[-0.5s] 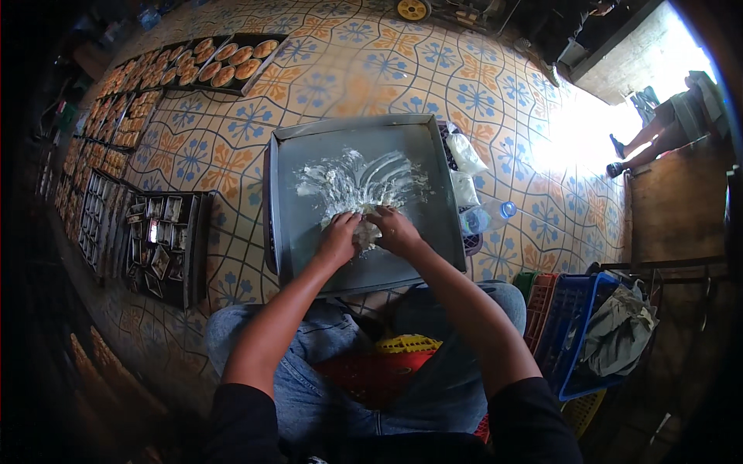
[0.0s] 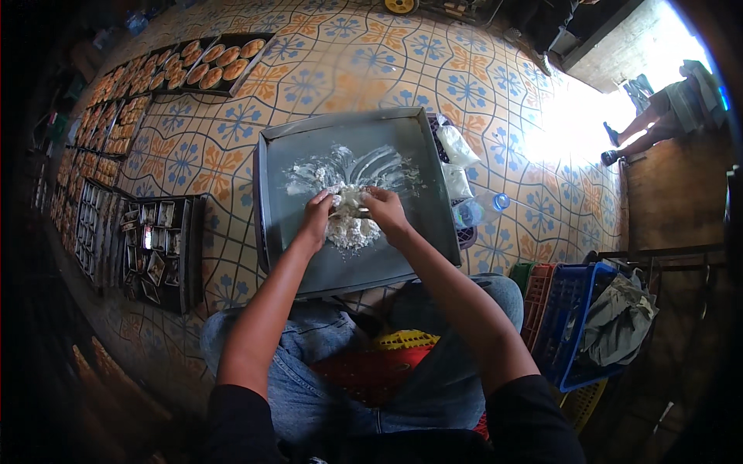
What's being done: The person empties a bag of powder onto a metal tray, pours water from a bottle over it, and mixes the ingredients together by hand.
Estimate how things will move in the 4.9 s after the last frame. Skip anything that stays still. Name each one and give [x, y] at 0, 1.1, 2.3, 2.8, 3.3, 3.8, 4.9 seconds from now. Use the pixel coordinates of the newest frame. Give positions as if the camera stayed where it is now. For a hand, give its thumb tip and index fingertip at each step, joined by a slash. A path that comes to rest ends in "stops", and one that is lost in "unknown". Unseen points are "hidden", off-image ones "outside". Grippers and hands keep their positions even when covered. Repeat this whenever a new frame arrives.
left hand: [337, 199]/[340, 190] [337, 200]/[346, 202] [303, 176]/[341, 186] [299, 177]/[339, 186] [303, 181]/[338, 191] [301, 178]/[343, 191] [298, 173]/[337, 176]
right hand: [362, 196]/[361, 193] [352, 223]/[362, 199] [361, 211]/[362, 198] [353, 208]/[359, 197] [351, 209]/[357, 194] [356, 207]/[359, 197] [371, 199]/[374, 193]

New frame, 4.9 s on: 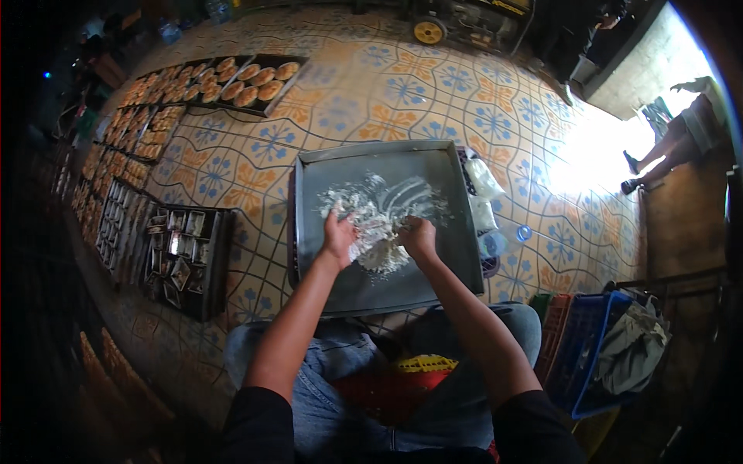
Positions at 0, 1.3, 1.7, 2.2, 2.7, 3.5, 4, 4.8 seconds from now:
left hand: [335, 201]/[371, 206] [325, 199]/[361, 199] [329, 200]/[365, 203] [325, 198]/[360, 203] [324, 192]/[359, 199] [392, 237]/[392, 227] [381, 231]/[384, 226] [362, 227]/[365, 224]
right hand: [402, 229]/[404, 223] [371, 249]/[374, 229] [378, 242]/[377, 226] [387, 237]/[390, 220] [393, 233]/[394, 221] [410, 212]/[372, 215] [405, 224]/[377, 225] [371, 242]/[365, 241]

